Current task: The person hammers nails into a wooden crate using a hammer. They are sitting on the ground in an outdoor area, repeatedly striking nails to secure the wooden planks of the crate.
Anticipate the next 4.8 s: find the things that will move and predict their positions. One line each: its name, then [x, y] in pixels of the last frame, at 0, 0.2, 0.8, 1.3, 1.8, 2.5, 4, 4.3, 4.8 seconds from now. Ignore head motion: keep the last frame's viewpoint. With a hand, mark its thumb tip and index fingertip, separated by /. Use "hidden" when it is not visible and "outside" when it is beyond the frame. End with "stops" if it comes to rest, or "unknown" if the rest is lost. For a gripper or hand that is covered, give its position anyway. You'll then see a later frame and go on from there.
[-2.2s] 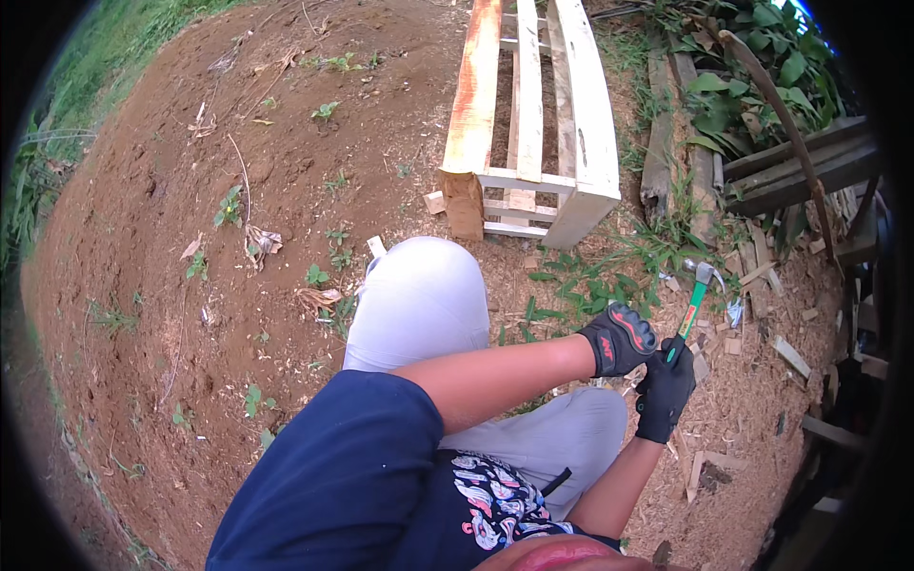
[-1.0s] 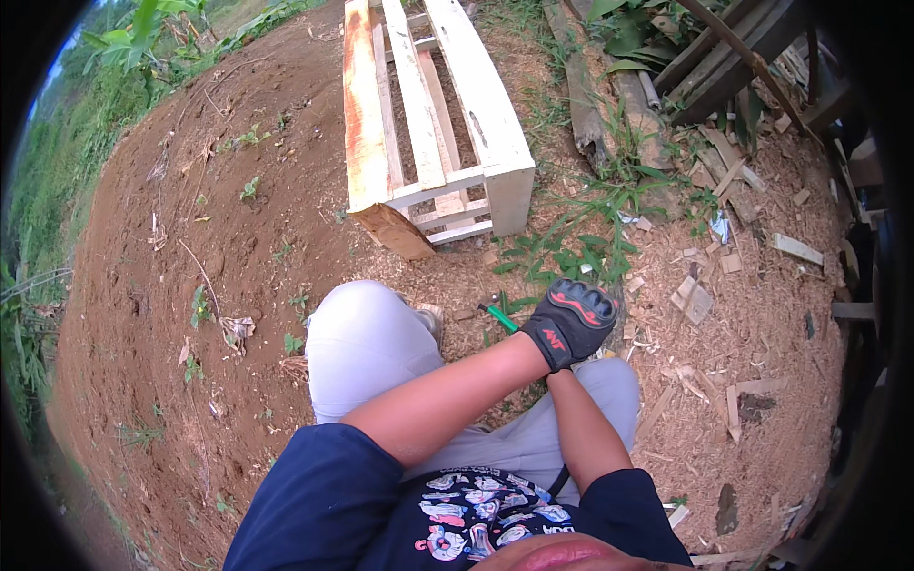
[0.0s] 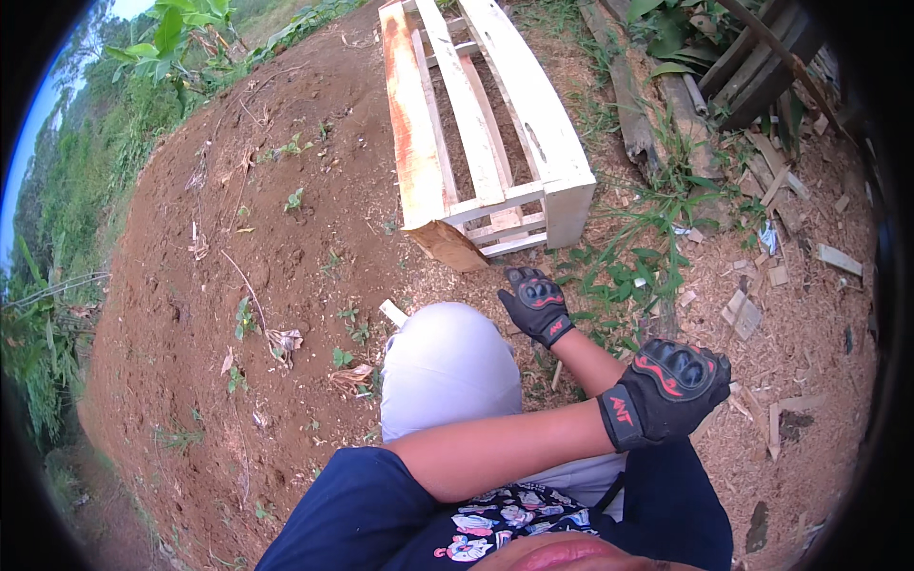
narrow wooden slat: [486, 128] [486, 128] [475, 116] [469, 104] [478, 110] [476, 121] [483, 166] stops
left hand: [711, 394]/[713, 375] [700, 410]/[720, 384] [712, 408]/[724, 380] [700, 418]/[712, 389] [703, 432]/[721, 404] [689, 439]/[711, 412] [664, 365]/[653, 356] [653, 348]/[643, 335] [492, 237]/[488, 225]
right hand: [504, 292]/[509, 272] [486, 222]/[498, 198] [486, 189]/[500, 158] [482, 191]/[505, 162] [493, 187]/[504, 159] [483, 193]/[501, 163] [673, 356]/[670, 343] [665, 340]/[666, 329] [575, 343]/[586, 330]

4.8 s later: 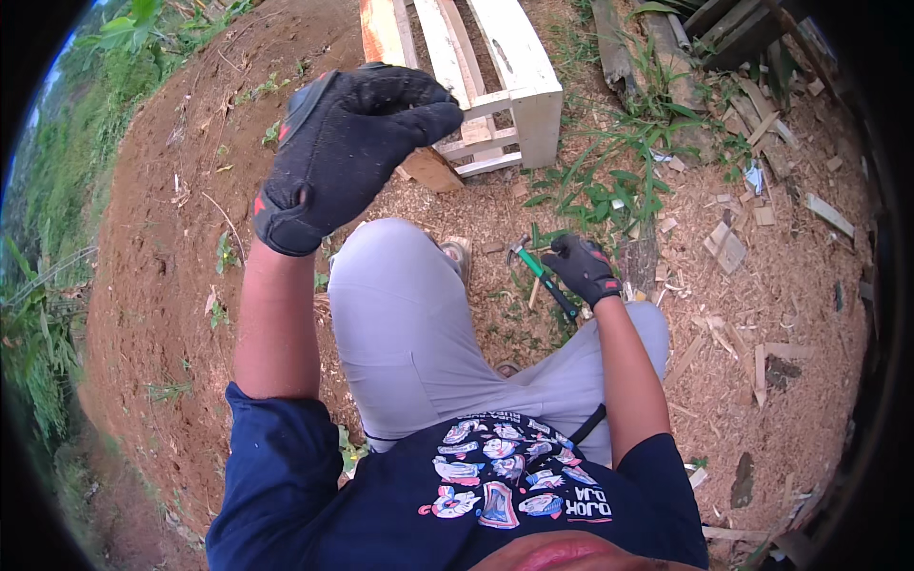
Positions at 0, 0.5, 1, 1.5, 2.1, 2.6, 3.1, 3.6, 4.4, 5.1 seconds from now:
claw hammer with green handle: [540, 274] [532, 268] [554, 251] [552, 250] [537, 235] [483, 147] stops
left hand: [438, 115]/[436, 108] [484, 153]/[479, 153] [459, 134]/[451, 138] [448, 139]/[445, 142] [458, 143]/[452, 141] [467, 142]/[465, 143] [469, 141]/[466, 141] [469, 147]/[472, 148] stops
right hand: [549, 258]/[561, 247] [550, 294]/[554, 290] [558, 286]/[564, 289] [553, 279]/[561, 289] [552, 259]/[551, 260] [515, 182]/[512, 163] [507, 173]/[505, 152] [506, 176]/[503, 158] [512, 184]/[507, 160] [514, 185]/[505, 157]

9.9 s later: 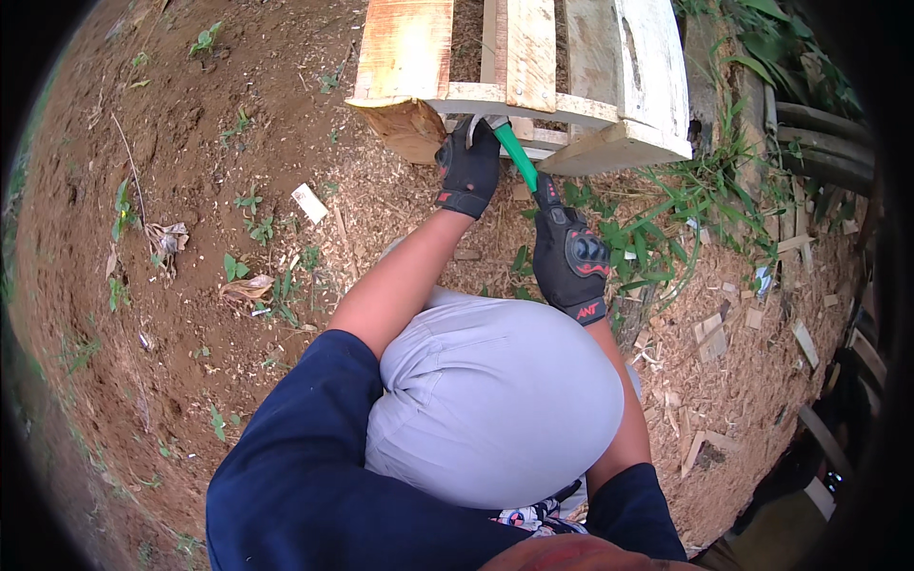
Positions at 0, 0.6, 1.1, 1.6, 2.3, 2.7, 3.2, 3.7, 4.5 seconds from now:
claw hammer with green handle: [517, 156] [517, 160] [536, 158] [542, 210] [532, 157] [531, 161] [521, 167] [514, 158] [522, 170]
right hand: [546, 224]/[543, 180] [543, 223]/[545, 186] [557, 229]/[561, 186] [563, 272]/[572, 236] [554, 223]/[551, 182] [555, 221]/[555, 179] [552, 231]/[548, 184] [548, 223]/[545, 183] [549, 234]/[547, 191]

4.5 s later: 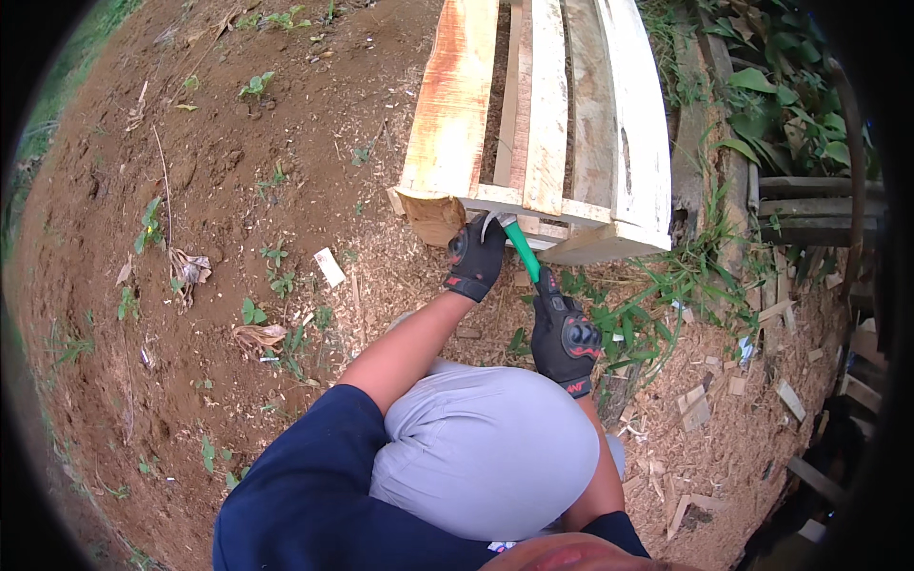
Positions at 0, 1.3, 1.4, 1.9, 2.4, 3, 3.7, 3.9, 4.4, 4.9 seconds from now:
left hand: [496, 226]/[495, 223] [482, 105]/[459, 106] [493, 115]/[471, 112] [493, 118]/[475, 115] [488, 111]/[469, 108] [492, 116]/[473, 110] [492, 121]/[471, 116] [493, 111]/[474, 107] [490, 112]/[471, 108] [482, 99]/[465, 99]
right hand: [544, 310]/[545, 271] [538, 294]/[540, 262] [547, 292]/[549, 258] [543, 302]/[534, 267] [541, 300]/[541, 264] [538, 305]/[538, 271] [536, 296]/[538, 263] [544, 295]/[549, 260] [544, 297]/[547, 261] [538, 292]/[542, 258]

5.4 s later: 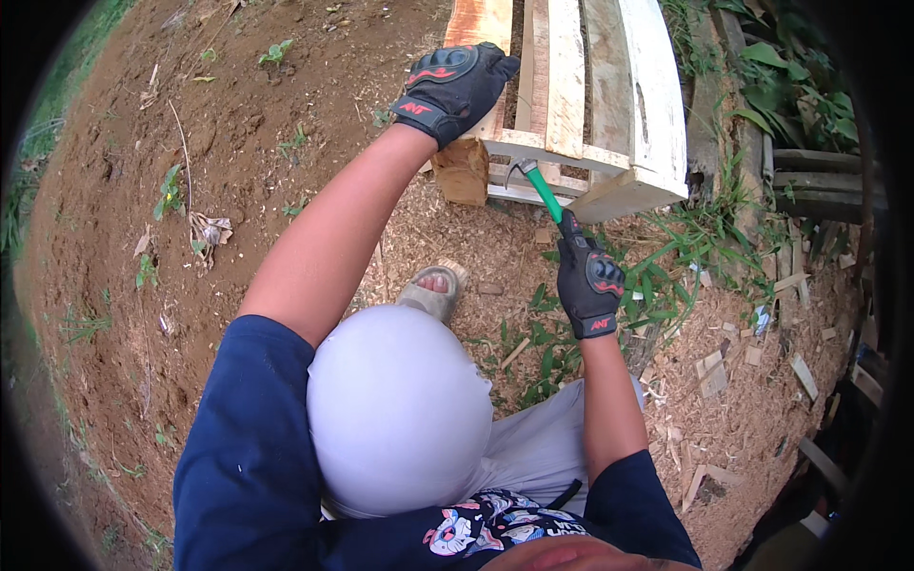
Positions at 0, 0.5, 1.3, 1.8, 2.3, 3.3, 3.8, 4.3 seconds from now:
claw hammer with green handle: [546, 196] [549, 197] [537, 216] [540, 199] [547, 206] [554, 194] [540, 202] [548, 200]
right hand: [565, 247]/[567, 211] [561, 249]/[564, 218] [545, 241]/[544, 266] [548, 231]/[537, 263] [556, 234]/[548, 265] [556, 233]/[548, 253] [552, 232]/[548, 255] [558, 235]/[546, 261]

